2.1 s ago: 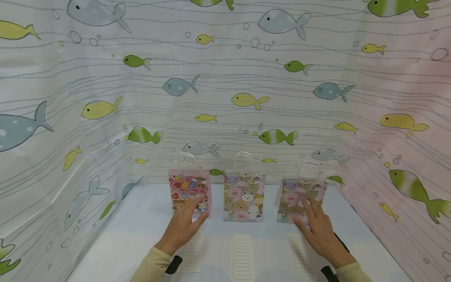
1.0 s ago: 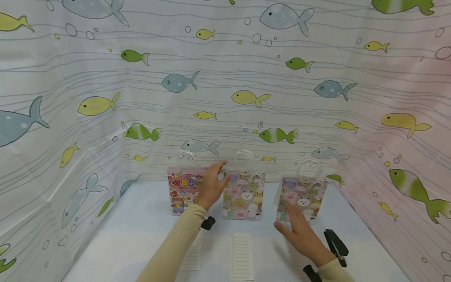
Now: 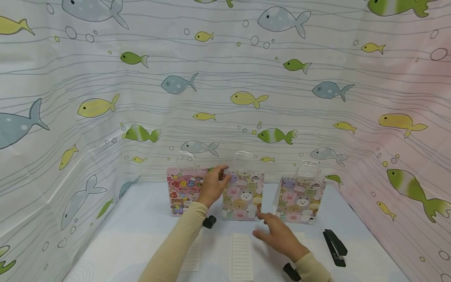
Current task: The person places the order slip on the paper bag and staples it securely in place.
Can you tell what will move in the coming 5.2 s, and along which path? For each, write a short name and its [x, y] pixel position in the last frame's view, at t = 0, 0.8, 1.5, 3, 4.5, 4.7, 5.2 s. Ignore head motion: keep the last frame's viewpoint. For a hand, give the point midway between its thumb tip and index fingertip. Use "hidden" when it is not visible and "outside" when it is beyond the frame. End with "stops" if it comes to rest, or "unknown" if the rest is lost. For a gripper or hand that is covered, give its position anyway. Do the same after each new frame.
white lined order slip: [241, 257] [241, 257] [241, 257] [240, 245] [241, 198] stops
left hand: [226, 172] [225, 173] [225, 172] [229, 173] [233, 177] stops
right hand: [250, 223] [245, 234] [243, 242] [241, 227] [247, 187] [245, 187] [247, 179]

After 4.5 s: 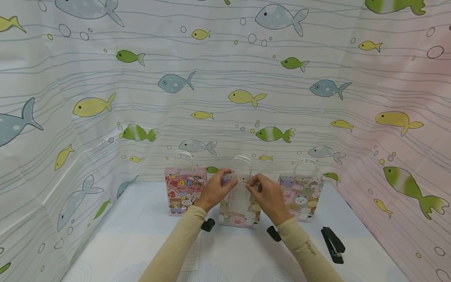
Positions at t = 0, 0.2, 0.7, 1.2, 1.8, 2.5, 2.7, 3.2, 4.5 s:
right hand: [245, 186] [244, 186] [245, 178] [244, 180] [245, 180] [245, 181] [244, 180] [248, 179] [289, 193]

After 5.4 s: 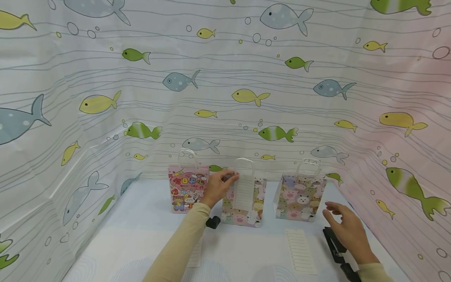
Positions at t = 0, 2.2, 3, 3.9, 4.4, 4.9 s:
black stapler: [334, 244] [333, 245] [333, 245] [333, 246] [332, 246] [331, 235]
right hand: [322, 208] [330, 241] [331, 245] [331, 245] [331, 247] [329, 237]

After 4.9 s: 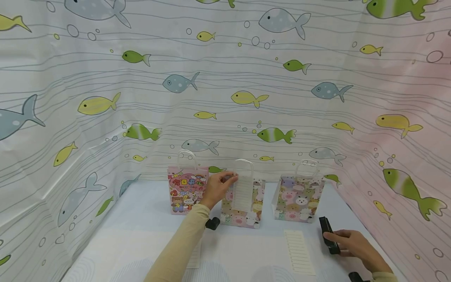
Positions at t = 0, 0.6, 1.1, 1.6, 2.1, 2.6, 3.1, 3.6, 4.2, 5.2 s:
black stapler: [329, 236] [318, 217] [305, 211] [291, 199] [281, 182] [276, 163] [267, 155] [254, 153] [246, 160] [242, 164]
right hand: [327, 237] [322, 220] [306, 213] [293, 203] [281, 188] [273, 168] [265, 157] [251, 156] [242, 164] [238, 171]

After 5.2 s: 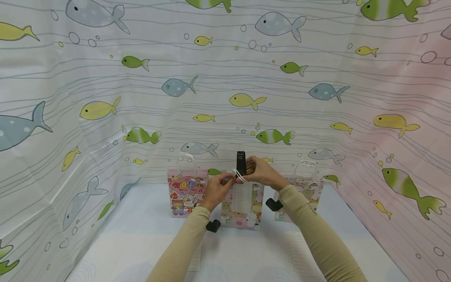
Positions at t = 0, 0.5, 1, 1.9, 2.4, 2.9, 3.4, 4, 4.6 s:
black stapler: [241, 166] [242, 167] [240, 168] [240, 168] [241, 168] [244, 160] [254, 156] [266, 166] [279, 173]
right hand: [237, 172] [237, 174] [235, 175] [234, 178] [235, 178] [238, 168] [250, 157] [264, 168] [277, 176]

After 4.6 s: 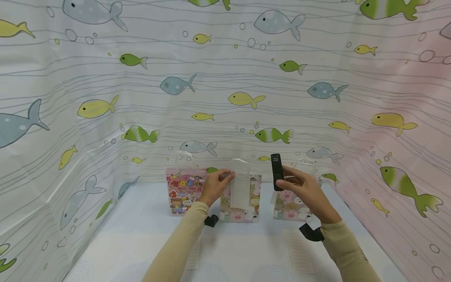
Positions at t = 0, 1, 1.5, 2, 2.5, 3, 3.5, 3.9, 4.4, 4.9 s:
black stapler: [278, 172] [310, 201] [329, 217] [336, 232] [335, 239] [335, 242] stops
left hand: [230, 175] [230, 175] [230, 175] [230, 174] [230, 175] [230, 175] [229, 173] [227, 172] [220, 168] [212, 171]
right hand: [276, 175] [310, 203] [328, 217] [333, 233] [334, 241] [334, 240] [332, 235] [336, 235] [338, 219] [332, 208]

